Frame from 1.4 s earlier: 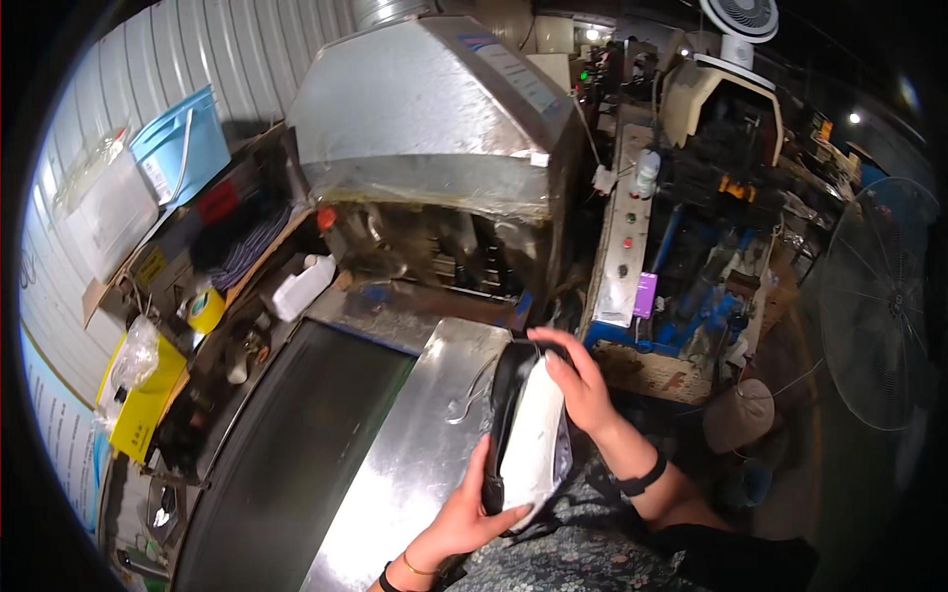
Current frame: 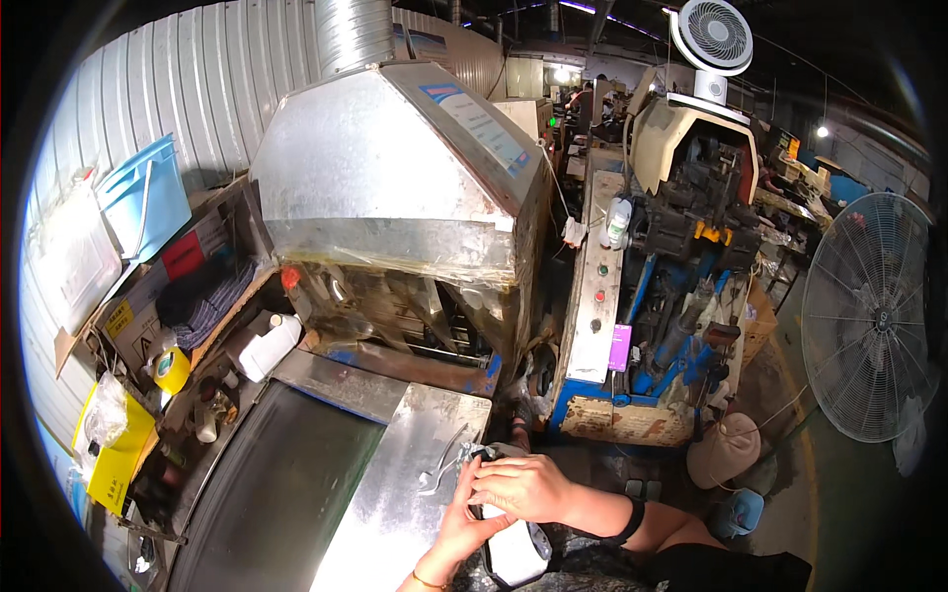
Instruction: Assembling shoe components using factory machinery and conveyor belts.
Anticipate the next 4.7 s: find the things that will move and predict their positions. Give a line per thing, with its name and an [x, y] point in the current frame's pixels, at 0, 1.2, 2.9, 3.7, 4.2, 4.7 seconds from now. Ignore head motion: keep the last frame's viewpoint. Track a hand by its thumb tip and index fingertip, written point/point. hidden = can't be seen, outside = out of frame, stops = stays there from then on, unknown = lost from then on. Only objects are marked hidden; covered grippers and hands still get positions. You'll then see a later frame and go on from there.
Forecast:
black leather boot with white insole: [514, 533] [519, 522] [507, 534] [513, 538] [582, 537] [490, 357]
left hand: [514, 520]/[475, 464] [496, 503]/[468, 465] [467, 465]/[494, 456] [520, 480]/[517, 466] [508, 490]/[499, 465] [451, 493]/[430, 473]
right hand: [484, 502]/[475, 488] [548, 499]/[539, 497] [527, 543]/[536, 503] [525, 481]/[510, 462] [642, 513]/[622, 496] [511, 356]/[509, 353]

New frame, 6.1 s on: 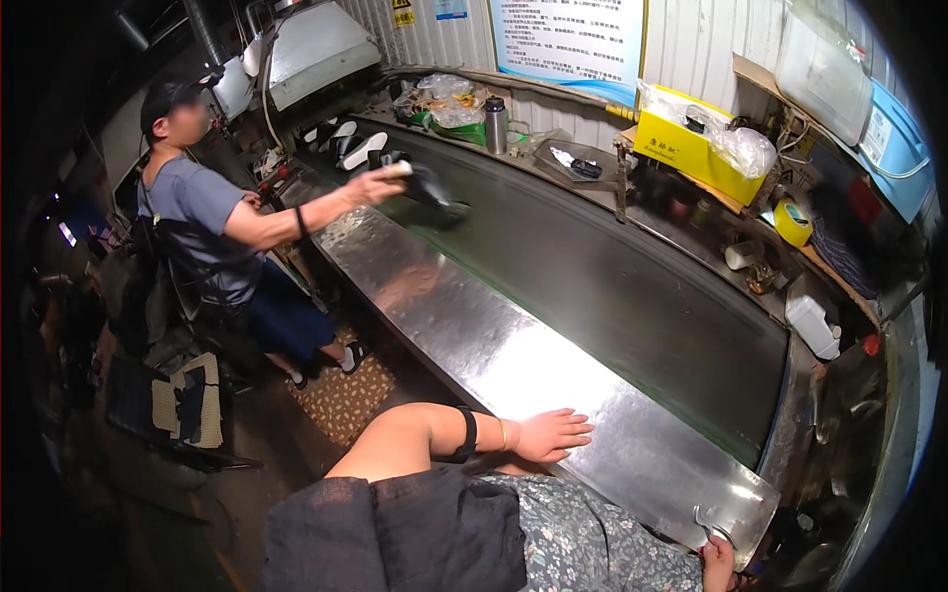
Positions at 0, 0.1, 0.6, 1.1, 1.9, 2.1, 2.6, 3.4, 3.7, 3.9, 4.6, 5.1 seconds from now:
black leather boot with white insole: [431, 191] [431, 191] [431, 191] [431, 191] [431, 191] [431, 191] [431, 191] [532, 255] [597, 259] [582, 262] hidden outside
right hand: [707, 549]/[712, 539] [706, 550]/[712, 540] [705, 554]/[710, 546] [707, 554]/[712, 547] [708, 551]/[712, 544] [708, 552]/[711, 545] [710, 552]/[713, 544] outside outside outside outside outside

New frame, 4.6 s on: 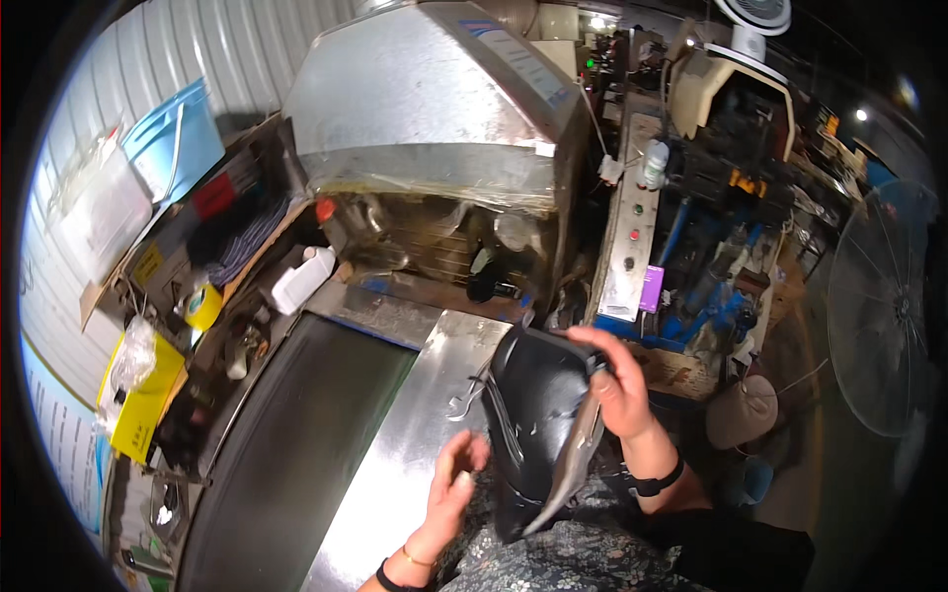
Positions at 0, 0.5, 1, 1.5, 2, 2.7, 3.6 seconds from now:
black leather boot with white insole: [542, 422] [578, 439] [576, 437] [548, 445] [548, 443] [536, 458] [544, 452]
left hand: [470, 480]/[469, 434] [557, 443]/[525, 396] [567, 415]/[553, 370] [550, 433]/[528, 400] [510, 410]/[527, 393] [491, 428]/[501, 408] [551, 412]/[543, 387]
right hand: [589, 383]/[573, 333] [545, 428]/[535, 400] [595, 430]/[583, 426] [568, 438]/[564, 429] [567, 439]/[568, 411] [545, 470]/[567, 423] [557, 411]/[542, 387]

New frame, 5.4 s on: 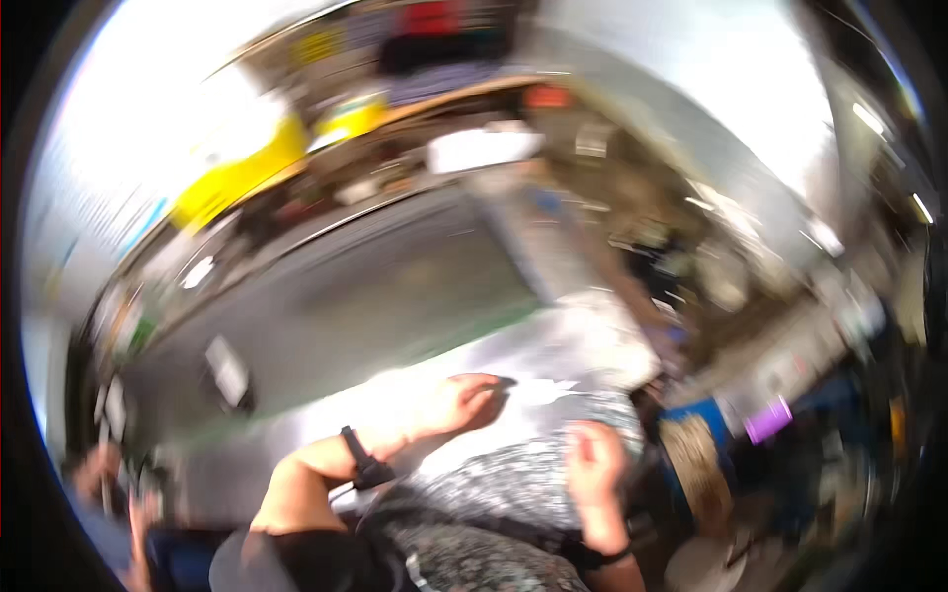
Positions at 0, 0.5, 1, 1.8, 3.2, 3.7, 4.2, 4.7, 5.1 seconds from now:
black leather boot with white insole: [228, 373] [228, 373] [228, 373] [375, 396] [589, 543] [591, 553] [580, 541] [589, 533] [564, 528]
left hand: [487, 398]/[491, 382] [345, 468]/[335, 448] [322, 442]/[307, 423] [365, 417]/[376, 388] [598, 517]/[612, 440] [597, 517]/[621, 466] [601, 505]/[616, 454] [606, 488]/[615, 437] [564, 459]/[552, 450]

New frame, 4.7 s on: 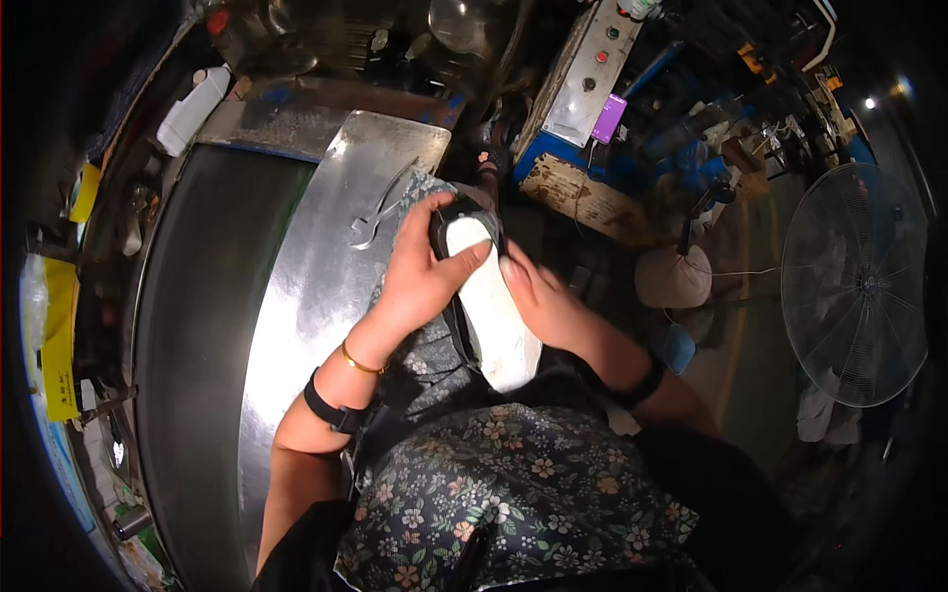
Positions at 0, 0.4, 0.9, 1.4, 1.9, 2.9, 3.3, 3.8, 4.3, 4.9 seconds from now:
black leather boot with white insole: [486, 296] [450, 304] [466, 314] [488, 326] [474, 328] [252, 204] [335, 77] [353, 52] stops
left hand: [480, 252]/[449, 203] [416, 257]/[405, 261] [397, 259]/[420, 241] [482, 253]/[482, 218] [477, 249]/[474, 216] [207, 186]/[213, 178] [325, 109]/[301, 94] [476, 337]/[481, 325] [487, 340]/[496, 333] [483, 350]/[493, 342]
right hand: [503, 284]/[503, 250] [462, 299]/[476, 245] [485, 311]/[497, 252] [486, 241]/[460, 227] [482, 251]/[462, 218] [426, 223]/[419, 215] [410, 237]/[401, 228] [656, 227]/[630, 224] outside outside

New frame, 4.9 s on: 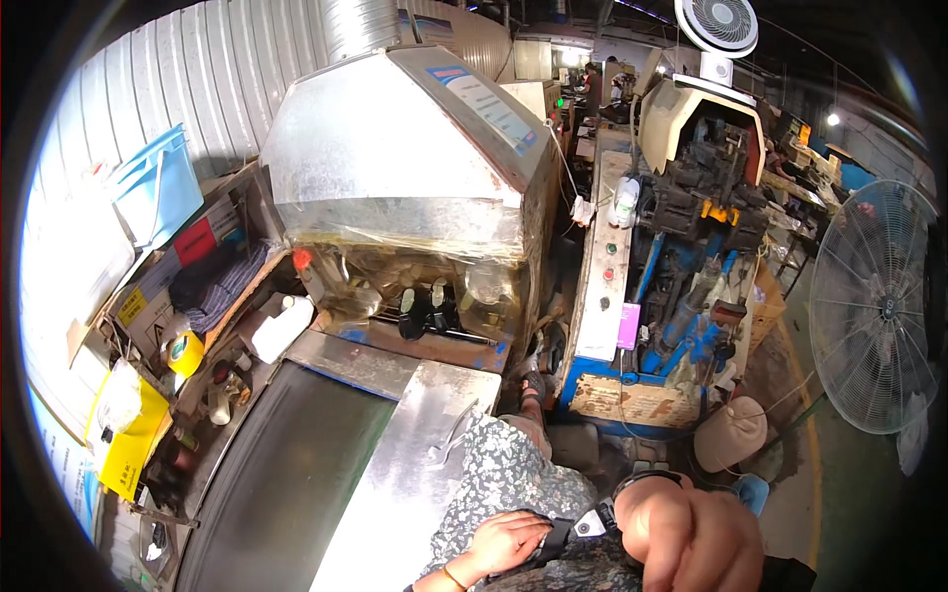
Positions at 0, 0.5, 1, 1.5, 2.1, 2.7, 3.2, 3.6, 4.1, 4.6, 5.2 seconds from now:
left hand: [540, 536]/[548, 529] [530, 540]/[526, 521] [544, 530]/[539, 515] [551, 528]/[546, 513] [545, 523]/[541, 508] [545, 520]/[541, 506] [548, 527]/[544, 513] [548, 535]/[546, 523] [549, 536]/[545, 529] [548, 533]/[543, 527] [553, 521]/[547, 517]
right hand: outside [482, 520]/[473, 515] [487, 516]/[477, 511] stops

